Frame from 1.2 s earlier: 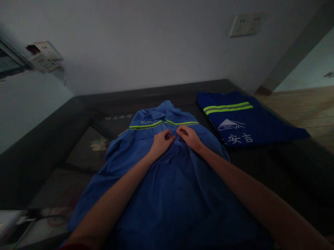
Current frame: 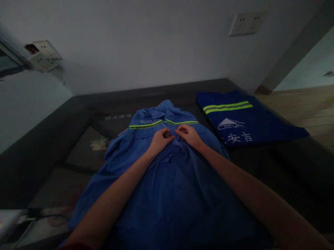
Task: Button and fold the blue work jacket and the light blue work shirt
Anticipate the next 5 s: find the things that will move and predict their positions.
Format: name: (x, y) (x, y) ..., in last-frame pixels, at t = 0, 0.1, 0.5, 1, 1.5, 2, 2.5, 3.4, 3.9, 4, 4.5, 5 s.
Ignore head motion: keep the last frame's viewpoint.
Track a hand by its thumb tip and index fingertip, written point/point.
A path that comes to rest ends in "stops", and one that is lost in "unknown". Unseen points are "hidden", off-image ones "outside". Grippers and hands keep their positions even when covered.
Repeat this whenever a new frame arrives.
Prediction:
light blue work shirt: (170, 165) (169, 166) (170, 165) (170, 165) (170, 164) (170, 165) (169, 165) (167, 173) (168, 174) (167, 174) (167, 170) (166, 169)
left hand: (175, 137)/(171, 136) (176, 137)/(171, 136) (174, 136)/(170, 136) (171, 132)/(169, 137) (173, 132)/(168, 136) (172, 134)/(167, 136) (163, 127)/(164, 125) (165, 163)/(166, 158) (178, 184)/(179, 175) (175, 176)/(177, 172) (179, 170)/(179, 166) (179, 167)/(178, 168)
right hand: (174, 131)/(178, 133) (174, 131)/(178, 133) (174, 132)/(177, 132) (175, 136)/(175, 132) (174, 137)/(175, 133) (173, 138)/(173, 134) (176, 133)/(175, 131) (212, 163)/(204, 165) (218, 152)/(211, 151) (209, 150)/(208, 145) (196, 151)/(196, 148) (183, 166)/(183, 160)

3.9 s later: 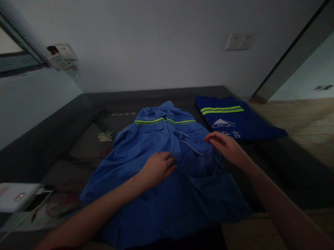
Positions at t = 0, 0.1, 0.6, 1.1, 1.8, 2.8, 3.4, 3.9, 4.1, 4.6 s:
left hand: (175, 167)/(177, 162) (173, 161)/(175, 159) (177, 158)/(177, 155) (177, 156)/(176, 157) (177, 155)/(175, 157) (176, 153)/(175, 154) (176, 151)/(176, 155) (176, 150)/(175, 156) (178, 153)/(175, 157) (178, 153)/(174, 160)
right hand: (209, 141)/(204, 142) (202, 140)/(201, 137) (192, 141)/(192, 140) (180, 153)/(181, 148) (182, 152)/(180, 150) (182, 152)/(178, 150) (179, 150)/(181, 149) (180, 153)/(179, 152) stops

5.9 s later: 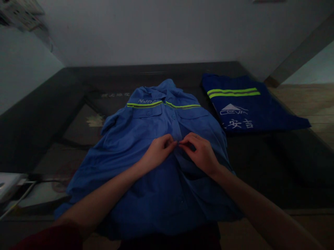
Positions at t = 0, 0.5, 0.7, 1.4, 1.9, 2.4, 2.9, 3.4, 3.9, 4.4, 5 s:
left hand: (177, 142)/(173, 149) (179, 143)/(172, 151) (178, 143)/(172, 151) (180, 146)/(173, 150) (176, 146)/(172, 148) (177, 144)/(174, 149) (178, 144)/(179, 146) (179, 144)/(178, 146) (163, 144)/(154, 140) (149, 123)/(147, 122) (165, 145)/(167, 141)
right hand: (181, 144)/(180, 146) (181, 143)/(182, 146) (181, 143)/(182, 146) (181, 141)/(182, 142) (181, 140)/(182, 140) (182, 140)/(182, 139) (182, 141)/(182, 142) (181, 142)/(183, 143) (178, 154)/(186, 152) (175, 128)/(178, 129) (185, 159)/(180, 150)

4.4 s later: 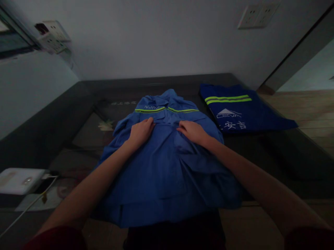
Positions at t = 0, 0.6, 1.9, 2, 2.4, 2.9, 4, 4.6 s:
left hand: (154, 125)/(153, 124) (169, 144)/(171, 141) (170, 147)/(169, 145) (170, 147)/(169, 145) (170, 147)/(169, 146) (171, 149)/(170, 151) (172, 144)/(171, 144) (172, 145)/(171, 146)
right hand: (177, 129)/(180, 130) (187, 155)/(183, 147) (181, 166)/(182, 159) (184, 163)/(184, 161) (190, 136)/(191, 137) (177, 149)/(175, 147) (179, 145)/(177, 143) (177, 148)/(176, 144)

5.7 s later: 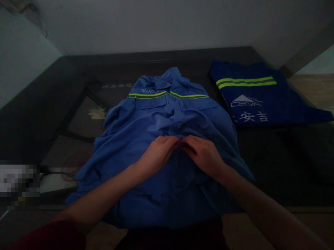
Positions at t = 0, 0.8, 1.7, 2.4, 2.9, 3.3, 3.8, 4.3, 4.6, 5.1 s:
left hand: (177, 145)/(179, 147) (179, 146)/(175, 153) (179, 145)/(173, 152) (181, 142)/(175, 155) (180, 142)/(174, 155) (180, 146)/(173, 157) (180, 146)/(176, 152) (178, 147)/(175, 151) (181, 148)/(174, 152) (177, 146)/(177, 145)
right hand: (182, 147)/(180, 147) (181, 146)/(181, 148) (182, 144)/(183, 146) (183, 145)/(182, 150) (182, 146)/(182, 147) (183, 148)/(182, 148) (185, 144)/(185, 146) (184, 142)/(187, 146) (184, 142)/(186, 146) (185, 142)/(186, 143)

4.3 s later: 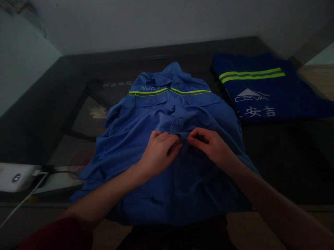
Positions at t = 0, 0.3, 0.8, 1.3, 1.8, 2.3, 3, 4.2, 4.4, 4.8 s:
left hand: (180, 145)/(177, 149) (183, 146)/(176, 150) (179, 144)/(179, 143) (180, 145)/(181, 142) (179, 142)/(181, 136) (191, 176)/(190, 173) (193, 177)/(188, 175) (196, 171)/(190, 173) (194, 154)/(187, 156) (190, 161)/(187, 163)
right hand: (186, 139)/(189, 144) (185, 140)/(188, 144) (187, 140)/(188, 141) (185, 140)/(188, 143) (183, 167)/(186, 158) (201, 145)/(200, 144) (193, 145)/(195, 146) (199, 137)/(202, 137) (202, 139)/(201, 140) (191, 149)/(195, 151)

